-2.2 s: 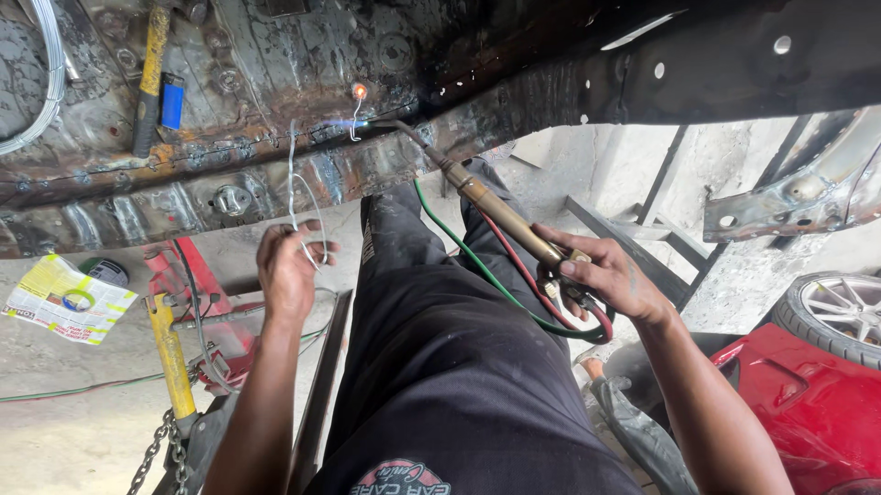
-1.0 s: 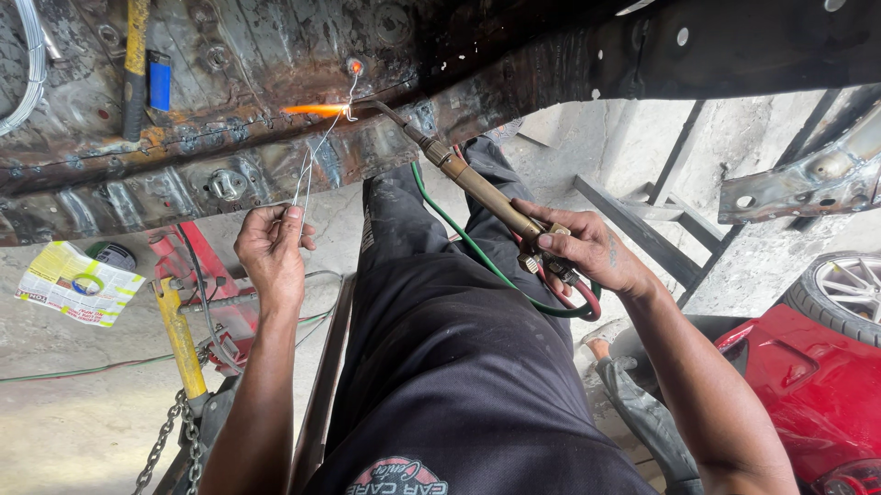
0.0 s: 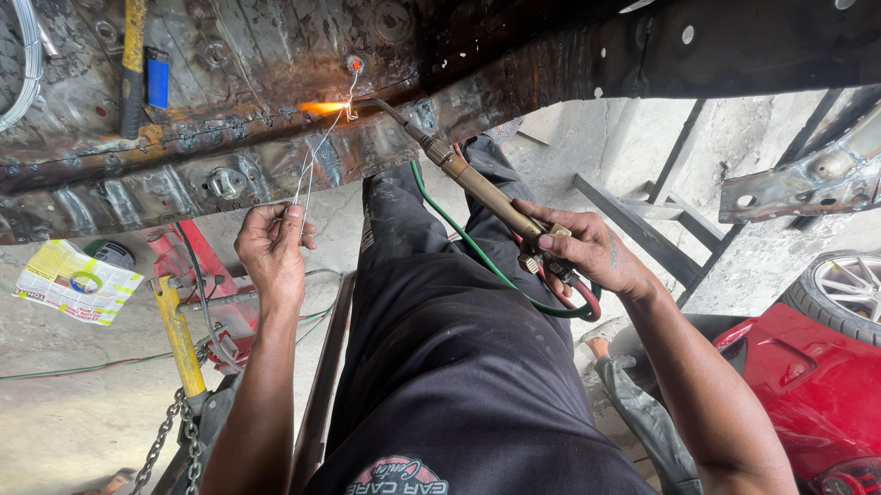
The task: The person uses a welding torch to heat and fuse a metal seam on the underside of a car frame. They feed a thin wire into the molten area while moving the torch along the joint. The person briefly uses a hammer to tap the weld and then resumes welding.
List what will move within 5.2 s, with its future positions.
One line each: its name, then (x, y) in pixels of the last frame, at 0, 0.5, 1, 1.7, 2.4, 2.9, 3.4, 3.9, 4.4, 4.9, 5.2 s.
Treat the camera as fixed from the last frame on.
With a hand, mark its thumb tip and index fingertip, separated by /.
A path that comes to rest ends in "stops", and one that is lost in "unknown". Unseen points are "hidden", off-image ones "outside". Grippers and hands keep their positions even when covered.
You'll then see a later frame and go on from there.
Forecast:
brass welding torch with hoses: (479, 187) (478, 187) (480, 187) (480, 186) (479, 152) stops
left hand: (296, 209)/(295, 212) (296, 208)/(294, 212) (294, 208)/(293, 212) (296, 209)/(294, 212) (297, 208)/(304, 210) (303, 202)/(314, 204) (294, 202)/(306, 204) (284, 199)/(298, 202) stops
right hand: (543, 239)/(519, 203) (543, 240)/(519, 205) (542, 239)/(519, 205) (540, 238)/(519, 202) (522, 194)/(504, 161) (523, 188)/(505, 156) stops

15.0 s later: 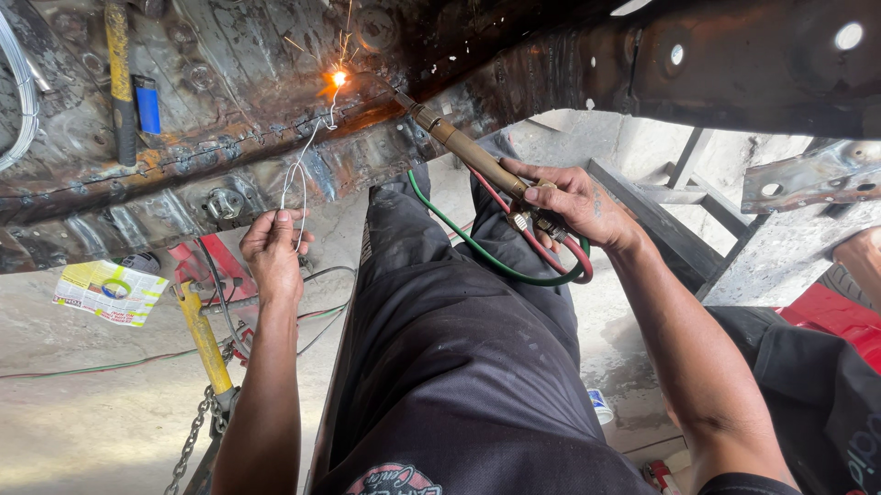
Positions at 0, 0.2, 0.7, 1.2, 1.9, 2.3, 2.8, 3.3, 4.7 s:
brass welding torch with hoses: (472, 154) (472, 154) (472, 155) (474, 156) (489, 162) (532, 179) (504, 212) (490, 270) (424, 309)
thin bent filler wire: (300, 159) (300, 159) (301, 159) (301, 158) (297, 158) (279, 106) (245, 17) outside outside
yellow-handled hammer: (120, 85) (120, 85) (120, 85) (120, 85) (120, 85) (120, 85) (120, 85) (135, 68) (354, 108)
left hand: (283, 210)/(296, 216) (284, 210)/(296, 215) (284, 210)/(296, 215) (284, 208)/(298, 214) (280, 206)/(292, 209) (261, 141)/(259, 130) (222, 68)/(201, 30) (145, 104)/(109, 67) (343, 109)/(365, 72)
right hand: (528, 192)/(506, 166) (528, 192)/(508, 165) (529, 193)/(506, 167) (529, 194)/(507, 166) (545, 209)/(523, 176) (556, 282)/(558, 217) (515, 313)/(531, 252) (485, 364)/(508, 310) (380, 398)/(423, 348)

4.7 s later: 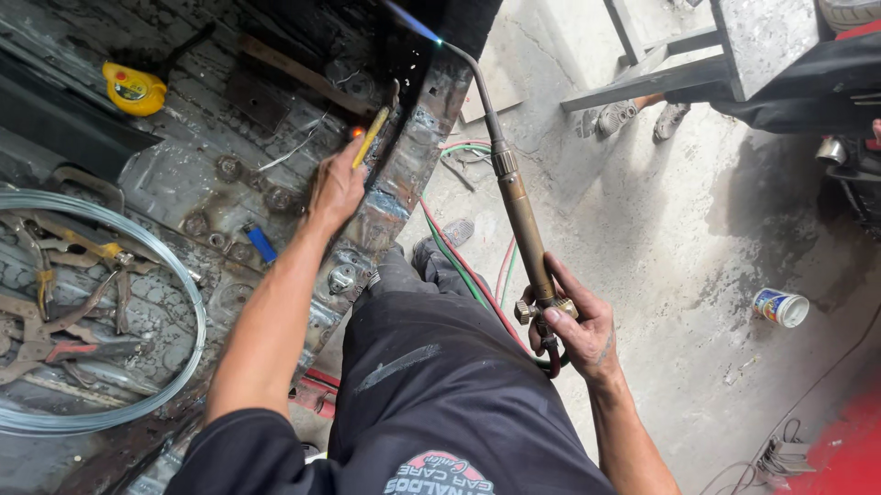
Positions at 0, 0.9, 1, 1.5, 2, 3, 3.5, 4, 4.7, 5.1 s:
brass welding torch with hoses: (522, 220) (525, 244) (524, 243) (519, 249) (516, 249) (518, 246) (518, 241) (521, 234) (561, 247) (590, 265)
thin bent filler wire: (286, 151) (286, 151) (286, 151) (286, 151) (286, 151) (286, 151) (286, 151) (286, 151) (286, 151) (198, 121)
yellow-handled hammer: (368, 140) (302, 202) (300, 196) (340, 168) (343, 176) (353, 161) (341, 171) (354, 180) (191, 210) (200, 235)
left hand: (361, 166)/(358, 130) (299, 225)/(292, 193) (298, 223)/(289, 191) (330, 202)/(323, 168) (330, 209)/(326, 176) (336, 194)/(338, 160) (325, 206)/(324, 172) (343, 216)/(343, 186) (219, 223)/(199, 200) (241, 145)/(221, 143)
right hand: (548, 311)/(549, 257) (543, 338)/(547, 286) (537, 331)/(545, 278) (535, 341)/(541, 287) (536, 342)/(539, 290) (539, 338)/(540, 287) (541, 337)/(541, 284) (545, 327)/(548, 274) (566, 333)/(578, 286) (583, 349)/(598, 309)

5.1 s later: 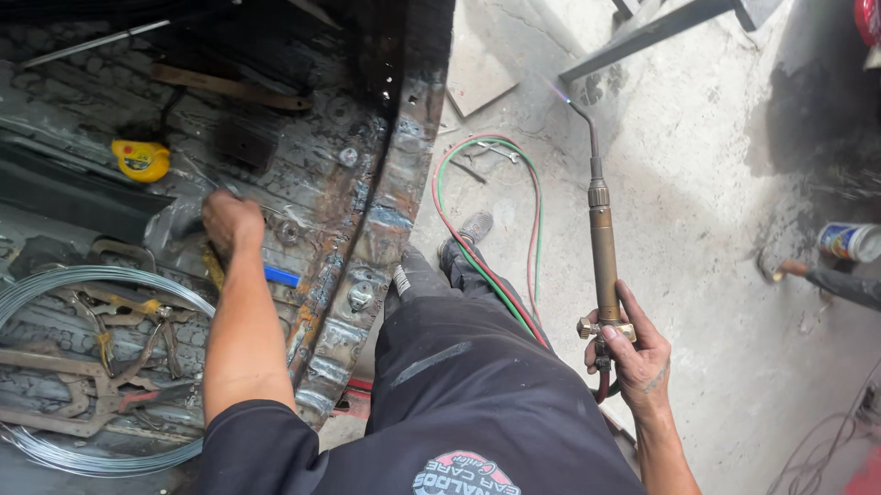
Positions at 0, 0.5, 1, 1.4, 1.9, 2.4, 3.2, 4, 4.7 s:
brass welding torch with hoses: (602, 241) (598, 236) (633, 223) (637, 215) (604, 204) (645, 214) (664, 178) (662, 161) (703, 126)
thin bent filler wire: (201, 175) (267, 191) (362, 177) (372, 171) (528, 75) (571, 153) (556, 151) (581, 173) (582, 42)
left hand: (245, 188)/(227, 190) (275, 225)/(275, 222) (370, 225)/(368, 217) (385, 208)/(381, 196) (516, 88)/(535, 107) (569, 121)/(578, 121) (577, 160)/(576, 153) (601, 205)/(605, 183) (611, 73)/(609, 58)
right hand: (608, 328)/(619, 284) (606, 317)/(613, 273) (643, 305)/(646, 258) (643, 296)/(649, 251) (590, 284)/(608, 242) (616, 293)/(641, 253) (632, 268)/(659, 221) (617, 245)/(653, 202) (640, 220)/(690, 177)

